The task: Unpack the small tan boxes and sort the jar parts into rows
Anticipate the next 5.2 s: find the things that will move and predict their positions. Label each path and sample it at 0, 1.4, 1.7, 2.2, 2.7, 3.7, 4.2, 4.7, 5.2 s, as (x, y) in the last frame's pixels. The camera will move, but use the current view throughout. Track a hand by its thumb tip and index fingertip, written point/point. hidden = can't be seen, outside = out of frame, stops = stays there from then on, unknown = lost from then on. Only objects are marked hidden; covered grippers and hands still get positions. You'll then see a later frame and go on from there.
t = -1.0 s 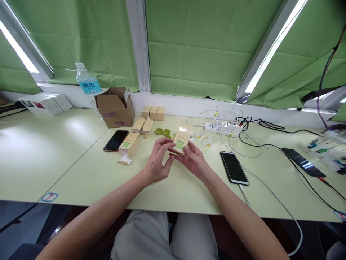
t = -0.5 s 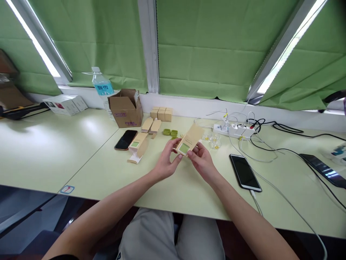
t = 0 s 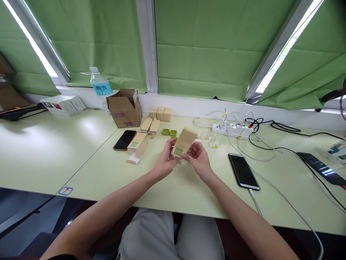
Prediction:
small tan box with green label: (184, 143) (183, 149) (161, 142) (149, 147) (147, 144) stops
green jar lid: hidden hidden hidden (195, 151) (192, 151) (224, 134) (230, 133) (230, 133) (212, 139)
white jar insert: hidden hidden hidden hidden hidden (219, 133) (224, 132) (224, 132) (206, 139)
clear square jar: hidden hidden hidden (196, 155) (194, 155) (197, 153) (209, 142) stops
left hand: (182, 158)/(179, 142) (180, 151)/(178, 150) (157, 143)/(155, 136) (148, 146)/(151, 139) (181, 160)/(183, 148) (196, 158)/(198, 149) (207, 145)/(207, 136) (208, 145)/(207, 138) (200, 146)/(202, 130)
right hand: (182, 155)/(190, 145) (183, 152)/(184, 149) (186, 148)/(189, 142) (202, 143)/(201, 140) (195, 150)/(195, 149) (230, 128)/(229, 134) (237, 129)/(235, 134) (237, 128)/(235, 134) (213, 134)/(213, 138)

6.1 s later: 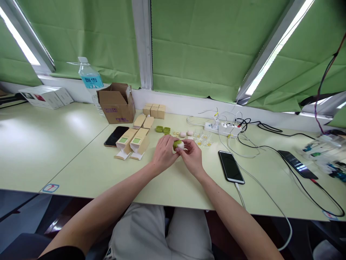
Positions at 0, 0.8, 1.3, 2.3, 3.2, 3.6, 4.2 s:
green jar lid: (177, 145) (176, 144) (176, 143) (169, 136) stops
white jar insert: (181, 146) (181, 146) (182, 145) (183, 136) (188, 138) (188, 138) hidden
left hand: (176, 149)/(179, 141) (176, 146)/(178, 142) (177, 144)/(178, 143) (169, 141)/(167, 131) stops
right hand: (175, 148)/(180, 142) (179, 149)/(178, 143) (179, 147)/(180, 144) (183, 139)/(181, 136) (191, 142)/(188, 135) (194, 142)/(189, 136) (186, 142)/(184, 137)

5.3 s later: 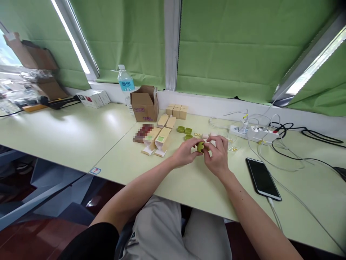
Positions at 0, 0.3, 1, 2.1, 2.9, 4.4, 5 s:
green jar lid: (201, 147) (201, 148) (189, 132) (182, 132) hidden (179, 134) (179, 134)
left hand: (202, 153)/(206, 143) (202, 152)/(206, 143) (190, 137)/(188, 127) (181, 137)/(183, 130) (187, 139)/(189, 134) (178, 124)/(181, 117) (181, 119)/(182, 112)
right hand: (206, 147)/(201, 147) (206, 147)/(202, 147) (205, 141)/(201, 142) (198, 163)/(195, 165) stops

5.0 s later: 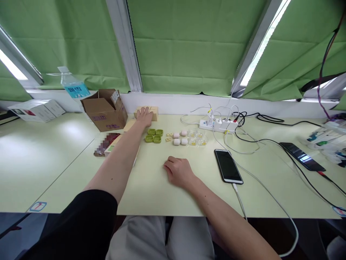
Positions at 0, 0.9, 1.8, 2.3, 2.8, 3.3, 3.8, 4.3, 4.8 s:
small tan box with green label: (154, 114) (155, 112) (169, 161) (164, 158) (161, 151) (166, 155) (167, 153) (165, 154) (163, 153)
green jar lid: hidden hidden hidden hidden hidden hidden hidden (165, 154) (172, 149)
left hand: (151, 122)/(152, 114) (155, 120)/(155, 107) (167, 174)/(167, 150) (158, 164)/(158, 144) (163, 160)/(159, 142) (164, 160)/(166, 151) (164, 159)/(164, 149) (164, 159)/(166, 146) (165, 160)/(167, 145)
right hand: (167, 166)/(167, 170) (168, 166)/(167, 170) (185, 151)/(181, 151) (185, 152)/(181, 151) (183, 152)/(179, 152) (168, 157)/(168, 142) (178, 152)/(175, 139) (172, 153)/(173, 158) (178, 145)/(178, 149)

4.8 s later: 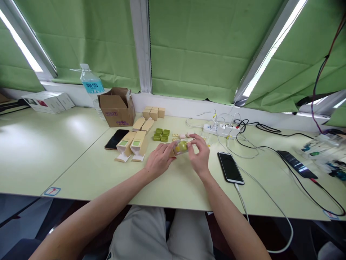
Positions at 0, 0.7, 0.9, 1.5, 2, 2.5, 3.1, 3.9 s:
small tan box with green label: (172, 150) (169, 143) (169, 143) (179, 141) (180, 140) (179, 140) (175, 141) (180, 139)
green jar lid: (183, 146) (185, 152) (185, 153) hidden hidden hidden hidden hidden
clear square jar: (178, 149) (184, 156) (185, 156) hidden hidden hidden hidden hidden
left hand: (173, 157)/(177, 142) (168, 150)/(166, 136) (170, 150)/(166, 136) (174, 150)/(168, 134) (170, 155)/(173, 139) (174, 151)/(173, 139) (171, 161)/(170, 141) (177, 154)/(174, 142)
right hand: (189, 143)/(188, 147) (190, 151)/(188, 152) (188, 147)/(189, 142) (182, 148)/(181, 138) (183, 144)/(177, 140) (180, 146)/(180, 140) (175, 149)/(180, 142) (182, 144)/(185, 141)

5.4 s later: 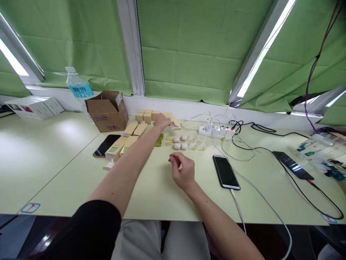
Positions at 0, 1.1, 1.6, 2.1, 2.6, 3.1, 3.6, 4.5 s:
small tan box with green label: (170, 120) (175, 127) stops
green jar lid: hidden (178, 157) (188, 147) (210, 140) (191, 144) (165, 141) (170, 149) (168, 152)
white jar insert: hidden hidden (184, 150) (205, 139) (186, 145) (165, 145) (173, 150) (173, 152)
clear square jar: hidden (178, 161) (180, 158) (204, 154) (202, 155) stops
left hand: (176, 117)/(167, 116) (172, 168)/(174, 154) (178, 164)/(180, 151) (203, 160)/(202, 151) (185, 156)/(184, 139) (166, 149)/(165, 139) (167, 152)/(170, 144) (170, 157)/(172, 146)
right hand: (169, 158)/(168, 159) (181, 155)/(181, 157) (191, 143)/(193, 147) (217, 135)/(217, 140) (194, 140)/(192, 144) (173, 146)/(176, 143) (169, 152)/(172, 148) (173, 152)/(173, 148)

